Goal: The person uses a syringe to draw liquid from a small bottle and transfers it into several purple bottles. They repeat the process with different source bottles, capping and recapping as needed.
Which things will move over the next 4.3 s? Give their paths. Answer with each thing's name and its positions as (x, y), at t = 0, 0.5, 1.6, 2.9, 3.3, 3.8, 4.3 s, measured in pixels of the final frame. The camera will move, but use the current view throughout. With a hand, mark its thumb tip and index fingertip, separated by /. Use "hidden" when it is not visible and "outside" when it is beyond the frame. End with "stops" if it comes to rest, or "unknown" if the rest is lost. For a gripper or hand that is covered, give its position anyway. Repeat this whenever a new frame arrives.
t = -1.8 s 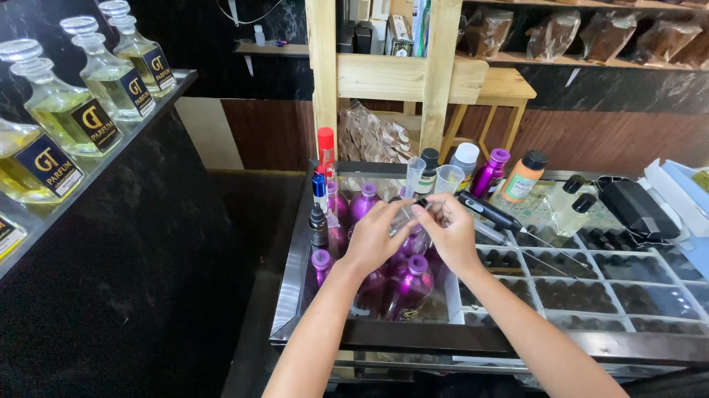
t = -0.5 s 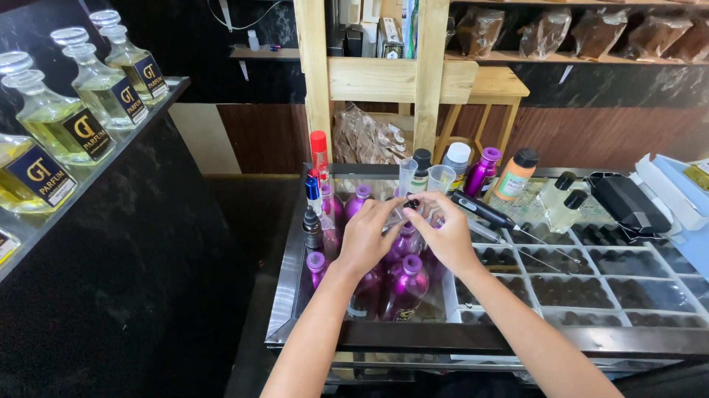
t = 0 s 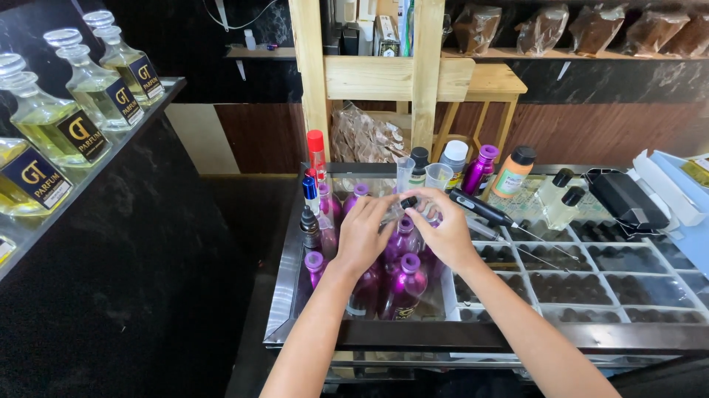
small clear glass perfume bottle: (392, 216) (392, 217) (365, 202) (387, 228) stops
black spray pump with dip tube: (409, 202) (411, 206) (409, 222) hidden hidden hidden hidden
left hand: (393, 221)/(396, 199) (394, 220)/(398, 200) (377, 202)/(366, 184) (378, 202)/(375, 204) (376, 210)/(375, 211) (376, 211)/(375, 211) (369, 220)/(375, 214)
right hand: (404, 209)/(405, 190) (401, 213)/(403, 191) (401, 228)/(404, 225) (391, 253)/(399, 222) (388, 252)/(396, 223) (388, 252)/(395, 222) (389, 252)/(391, 214)

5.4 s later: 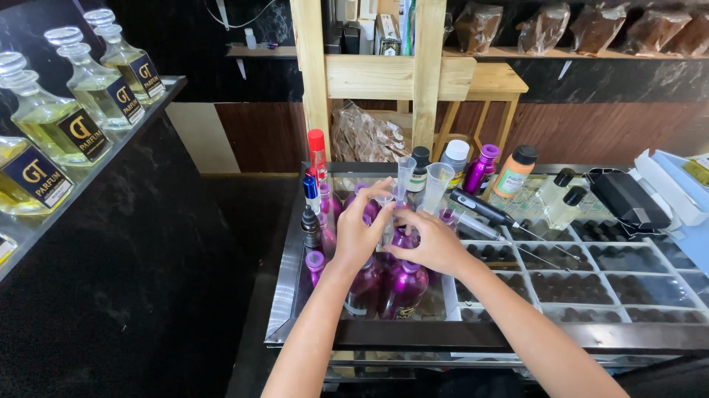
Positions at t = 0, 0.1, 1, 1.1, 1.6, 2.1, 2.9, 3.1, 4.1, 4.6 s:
small clear glass perfume bottle: (385, 234) (386, 235) (385, 231) (385, 230) (385, 230) (391, 233) (405, 240) stops
small clear plastic funnel: (383, 200) (388, 203) (387, 211) (387, 211) (387, 211) (394, 214) (408, 219) stops
left hand: (393, 205)/(390, 197) (397, 208)/(395, 202) (402, 221)/(395, 199) (402, 225)/(390, 194) (407, 225)/(390, 194) (415, 229)/(399, 199) (413, 232)/(403, 210) stops
right hand: (386, 252)/(388, 216) (386, 253)/(389, 217) (390, 250)/(394, 214) (392, 252)/(395, 214) (438, 191)/(468, 174) (419, 196)/(445, 181) (428, 199)/(439, 175) (432, 198)/(442, 172) (429, 207)/(426, 184) (428, 205)/(425, 185)

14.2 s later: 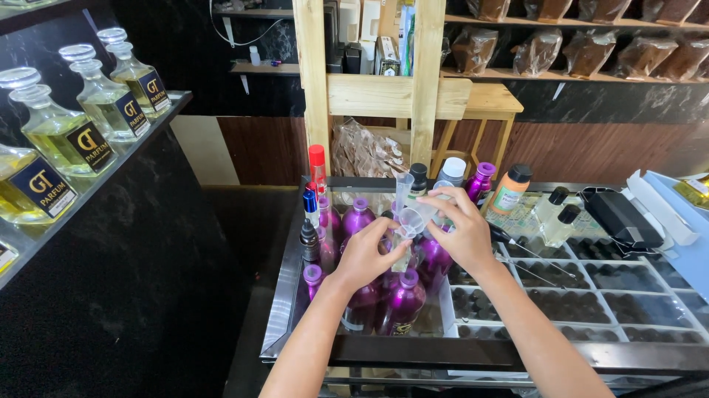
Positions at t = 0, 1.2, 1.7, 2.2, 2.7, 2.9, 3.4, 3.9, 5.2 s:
left hand: (409, 244)/(401, 227) (408, 244)/(398, 228) (408, 244)/(399, 228) (408, 244)/(399, 227) (408, 244)/(399, 228) (408, 244)/(399, 228) (408, 244)/(398, 229) (407, 245)/(398, 228) (416, 262)/(404, 235)

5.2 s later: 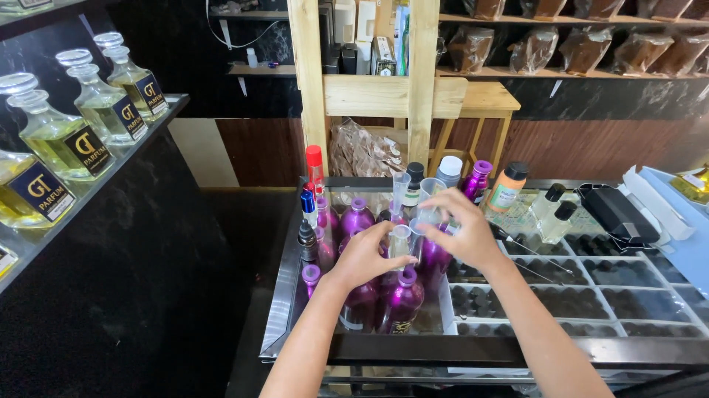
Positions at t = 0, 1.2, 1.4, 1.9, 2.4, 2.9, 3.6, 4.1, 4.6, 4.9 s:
black spray pump with dip tube: hidden hidden hidden (425, 216) (434, 223) (428, 227) (403, 232) (399, 228) (407, 233) (408, 232)
left hand: (413, 260)/(402, 233) (410, 263)/(397, 235) (409, 263)/(396, 237) (411, 265)/(396, 235) (409, 264)/(394, 237) (410, 264)/(396, 238) (408, 260)/(401, 230) (409, 255)/(395, 218) (408, 258)/(398, 232) (410, 258)/(397, 231)
right hand: (418, 227)/(419, 208) (432, 225)/(430, 224) (410, 246)/(407, 230) (427, 226)/(427, 215) (432, 227)/(432, 218) (427, 228)/(424, 221) (396, 242)/(404, 233) (397, 236)/(393, 221) (398, 239)/(409, 231) (401, 237)/(407, 230)

